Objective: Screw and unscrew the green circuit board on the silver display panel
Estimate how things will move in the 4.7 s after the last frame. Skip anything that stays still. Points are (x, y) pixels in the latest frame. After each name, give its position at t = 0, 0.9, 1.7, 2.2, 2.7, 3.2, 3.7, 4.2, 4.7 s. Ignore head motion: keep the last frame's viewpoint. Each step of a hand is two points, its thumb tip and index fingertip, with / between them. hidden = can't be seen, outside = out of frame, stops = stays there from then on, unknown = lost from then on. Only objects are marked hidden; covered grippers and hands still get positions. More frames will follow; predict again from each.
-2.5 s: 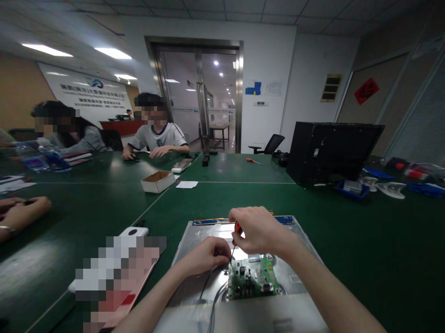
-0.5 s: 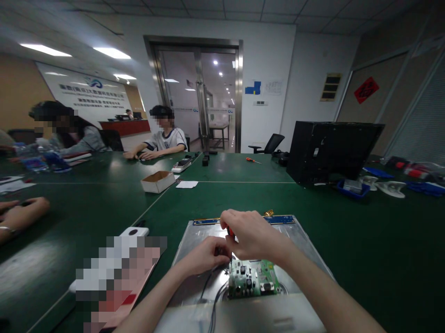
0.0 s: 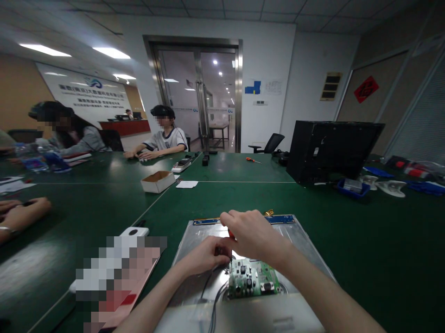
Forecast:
right hand: (225, 237)/(227, 230) (228, 239)/(226, 234) (229, 237)/(225, 228) (225, 241)/(226, 233) (225, 237)/(227, 233) (237, 242)/(231, 232) (218, 240)/(229, 235) (233, 239)/(226, 226) (218, 232)/(229, 229)

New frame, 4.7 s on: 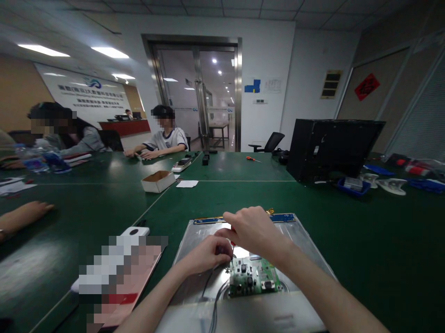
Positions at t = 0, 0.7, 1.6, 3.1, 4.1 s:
right hand: (219, 231)/(230, 228) (223, 233)/(230, 229) (233, 234)/(229, 226) (227, 233)/(229, 228) (230, 239)/(226, 227)

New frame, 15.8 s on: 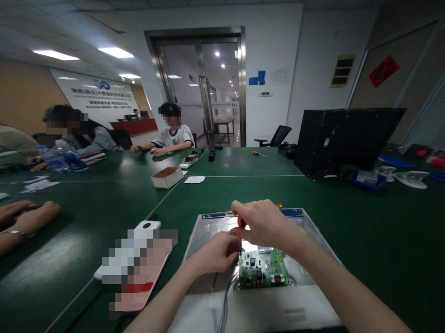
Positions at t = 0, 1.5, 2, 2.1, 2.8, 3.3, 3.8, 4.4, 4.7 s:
left hand: (234, 255)/(237, 256) (236, 254)/(238, 254) (236, 255)/(240, 255) (237, 254)/(239, 256) (236, 255)/(238, 255) (236, 256)/(239, 255) (228, 256)/(232, 257) (231, 266)/(236, 271) (231, 268)/(237, 273)

